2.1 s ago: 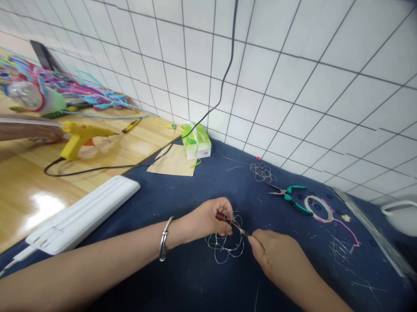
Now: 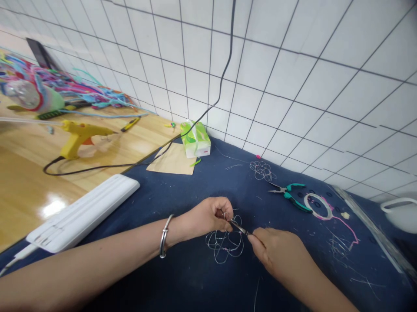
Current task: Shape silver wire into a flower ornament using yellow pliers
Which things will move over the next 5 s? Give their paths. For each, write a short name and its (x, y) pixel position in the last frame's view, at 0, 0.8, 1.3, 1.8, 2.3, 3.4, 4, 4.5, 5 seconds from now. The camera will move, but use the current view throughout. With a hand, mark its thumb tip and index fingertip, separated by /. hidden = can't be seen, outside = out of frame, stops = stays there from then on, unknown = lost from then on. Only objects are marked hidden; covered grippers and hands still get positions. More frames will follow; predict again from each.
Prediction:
yellow-handled pliers: (245, 231) (248, 232) (248, 233) (250, 234) (248, 234) (247, 236) (246, 238) (252, 237) (270, 218)
right hand: (253, 236)/(258, 245) (257, 238)/(259, 248) (255, 240)/(257, 245) (254, 241)/(257, 243) (256, 241)/(258, 245) (256, 243)/(259, 250) (256, 243)/(261, 254) (256, 245)/(260, 247) (269, 222)/(274, 221)

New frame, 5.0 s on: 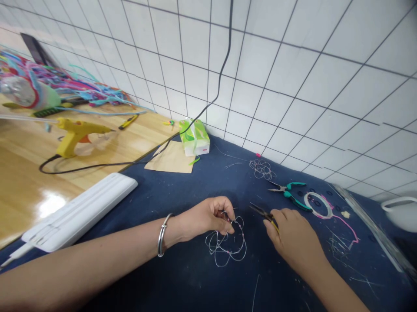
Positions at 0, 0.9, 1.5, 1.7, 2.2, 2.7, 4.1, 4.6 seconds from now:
silver wire flower: (227, 242) (229, 240) (229, 241) (228, 241) (226, 242) (225, 243) (229, 254) (227, 255)
left hand: (233, 229)/(234, 218) (235, 227)/(233, 217) (237, 226)/(231, 218) (237, 224)/(230, 218) (236, 225)/(235, 212) (235, 225)/(235, 218) (238, 235)/(235, 232) (236, 232)/(233, 229)
right hand: (269, 222)/(274, 220) (236, 271)/(225, 253) (241, 272)/(228, 261) (242, 270)/(230, 263) (242, 261)/(233, 261) (243, 260)/(235, 262) (247, 235)/(249, 231) (247, 242)/(246, 238)

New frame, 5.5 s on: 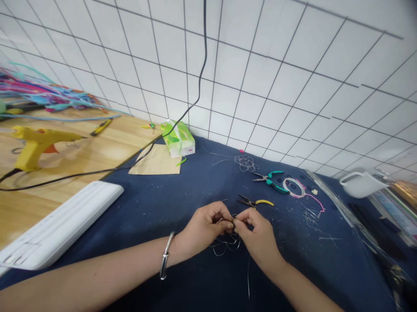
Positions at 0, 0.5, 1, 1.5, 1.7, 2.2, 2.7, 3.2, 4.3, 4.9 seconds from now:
left hand: (232, 223)/(231, 222) (232, 219)/(228, 215) (230, 219)/(227, 216) (231, 222)/(228, 216) (231, 221)/(229, 217) (231, 222)/(229, 216) (233, 227)/(230, 221) (233, 229)/(230, 216) (232, 230)/(229, 224) (231, 220)/(225, 216)
right hand: (239, 221)/(237, 226) (241, 222)/(235, 215) (238, 227)/(232, 216) (237, 227)/(230, 221) (236, 228)/(229, 223) (242, 225)/(240, 220) (237, 224)/(237, 228) (241, 222)/(240, 226) (240, 219)/(240, 227) (236, 235)/(230, 228)

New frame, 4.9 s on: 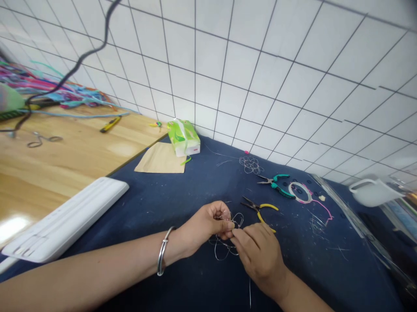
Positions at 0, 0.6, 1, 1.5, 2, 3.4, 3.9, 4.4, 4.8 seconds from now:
left hand: (235, 225)/(229, 220) (236, 226)/(231, 221) (234, 213)/(234, 220) (235, 217)/(233, 222) (236, 216)/(235, 220) (234, 214)/(241, 221) (235, 215)/(242, 223) (235, 216)/(243, 221) (236, 217)/(242, 225)
right hand: (239, 241)/(233, 233) (243, 238)/(235, 234) (247, 240)/(239, 234) (248, 237)/(240, 234) (247, 227)/(246, 219) (247, 229)/(245, 234) (248, 226)/(243, 231) (247, 227)/(244, 232) (247, 230)/(241, 233)

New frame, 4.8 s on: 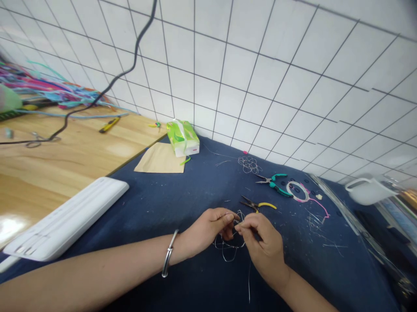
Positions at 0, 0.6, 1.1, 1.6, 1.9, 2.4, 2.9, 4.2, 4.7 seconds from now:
left hand: (236, 214)/(241, 223) (232, 211)/(234, 220) (231, 210)/(238, 217) (234, 216)/(239, 213) (236, 217)/(240, 215) (236, 217)/(238, 216) (234, 219)/(237, 216) (234, 221)/(234, 221) (231, 224)/(234, 224)
right hand: (246, 227)/(241, 230) (236, 260)/(224, 262) (245, 228)/(239, 218) (247, 225)/(241, 218) (245, 225)/(240, 222) (243, 225)/(239, 221) (245, 226)/(240, 224) (244, 228)/(241, 222) (246, 223)/(242, 225)

